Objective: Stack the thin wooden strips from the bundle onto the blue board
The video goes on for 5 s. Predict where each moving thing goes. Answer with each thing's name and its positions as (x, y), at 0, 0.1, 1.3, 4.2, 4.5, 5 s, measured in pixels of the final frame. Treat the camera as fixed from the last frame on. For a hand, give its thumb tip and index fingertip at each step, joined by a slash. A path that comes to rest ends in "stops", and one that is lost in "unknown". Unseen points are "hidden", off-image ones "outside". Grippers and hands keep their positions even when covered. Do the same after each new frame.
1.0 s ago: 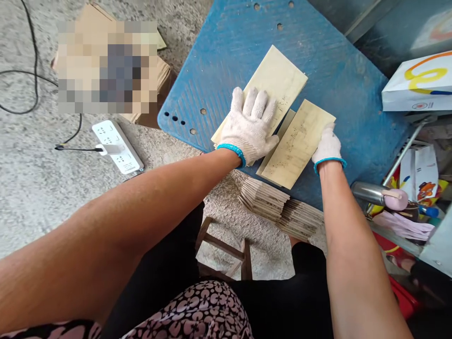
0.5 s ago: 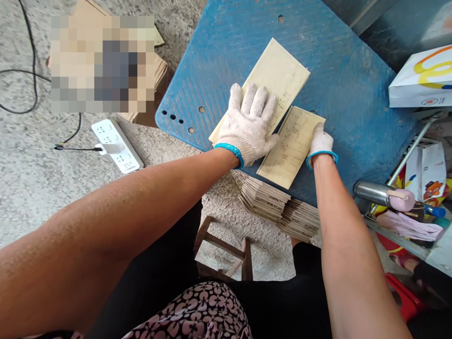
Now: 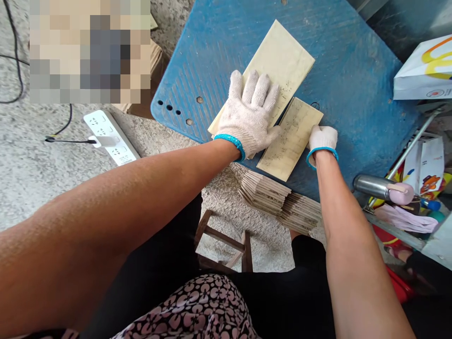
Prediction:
right hand: (313, 128)/(308, 136) (312, 129)/(308, 136) (267, 225)/(266, 220) unknown

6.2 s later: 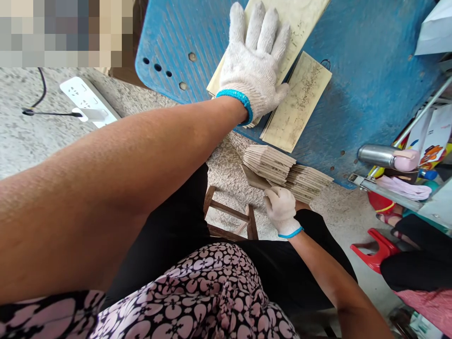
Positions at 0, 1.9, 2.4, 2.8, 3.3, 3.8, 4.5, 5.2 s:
thin pale wooden strip with dark speckles: (256, 179) (329, 109) (310, 108) (299, 107) (297, 102) stops
right hand: (265, 197)/(264, 195) (387, 79)/(363, 85) unknown

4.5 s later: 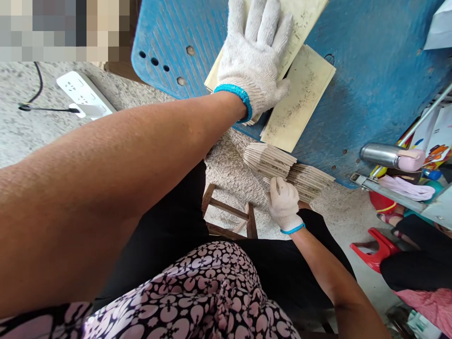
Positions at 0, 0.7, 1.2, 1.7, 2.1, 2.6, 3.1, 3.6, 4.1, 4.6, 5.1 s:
thin wooden strip with a dark streak: hidden (258, 179) (270, 185) (328, 136) (315, 97) (300, 103) (297, 103) (296, 103) (296, 101) (297, 101) (301, 98)
left hand: (285, 85)/(290, 18) (288, 82)/(291, 17) (288, 83)/(293, 18) (292, 87)/(307, 8) (292, 82)/(298, 13) (294, 82)/(301, 15) (292, 82)/(300, 14) (292, 83)/(305, 11) (290, 81)/(297, 15) (288, 84)/(304, 10) (287, 85)/(294, 16)
right hand: (270, 192)/(269, 178) (270, 194)/(265, 185) (277, 189)/(272, 185) (403, 94)/(390, 100) (372, 48)/(374, 55) (341, 54)/(333, 64) (329, 65)/(343, 60) (286, 74)/(324, 71) (289, 73)/(329, 76) (307, 65)/(323, 81) (273, 188)/(279, 173)

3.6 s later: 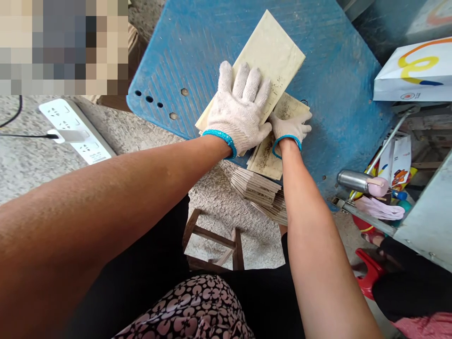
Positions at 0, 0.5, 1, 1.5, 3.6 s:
right hand: (269, 113)/(301, 112) (272, 113)/(305, 116) (286, 108)/(300, 119) (260, 215)/(266, 200) (335, 164)/(358, 141)

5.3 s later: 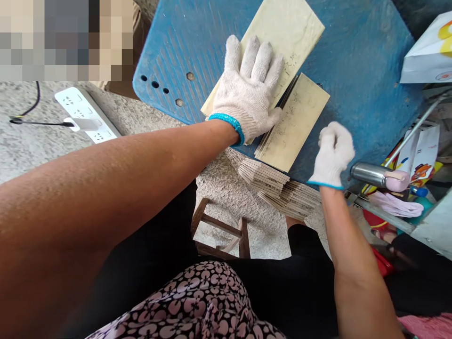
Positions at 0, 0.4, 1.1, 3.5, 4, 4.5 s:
thin pale wooden strip with small dark spots: hidden hidden (253, 191) (298, 121) (298, 125) hidden
left hand: (278, 112)/(283, 59) (280, 112)/(282, 58) (280, 111)/(282, 57) (280, 111)/(284, 59) (280, 116)/(295, 49) (278, 115)/(296, 47)

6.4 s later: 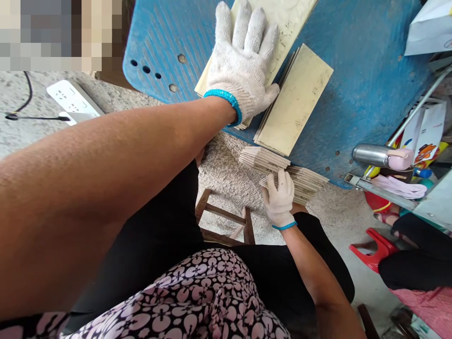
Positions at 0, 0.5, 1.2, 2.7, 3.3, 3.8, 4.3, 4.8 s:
thin pale wooden strip with gray patches: hidden (252, 179) (249, 177) hidden (299, 100) (299, 98) (297, 94) (297, 94)
right hand: (264, 190)/(267, 176) (263, 196)/(261, 185) (258, 192)/(254, 183) unknown

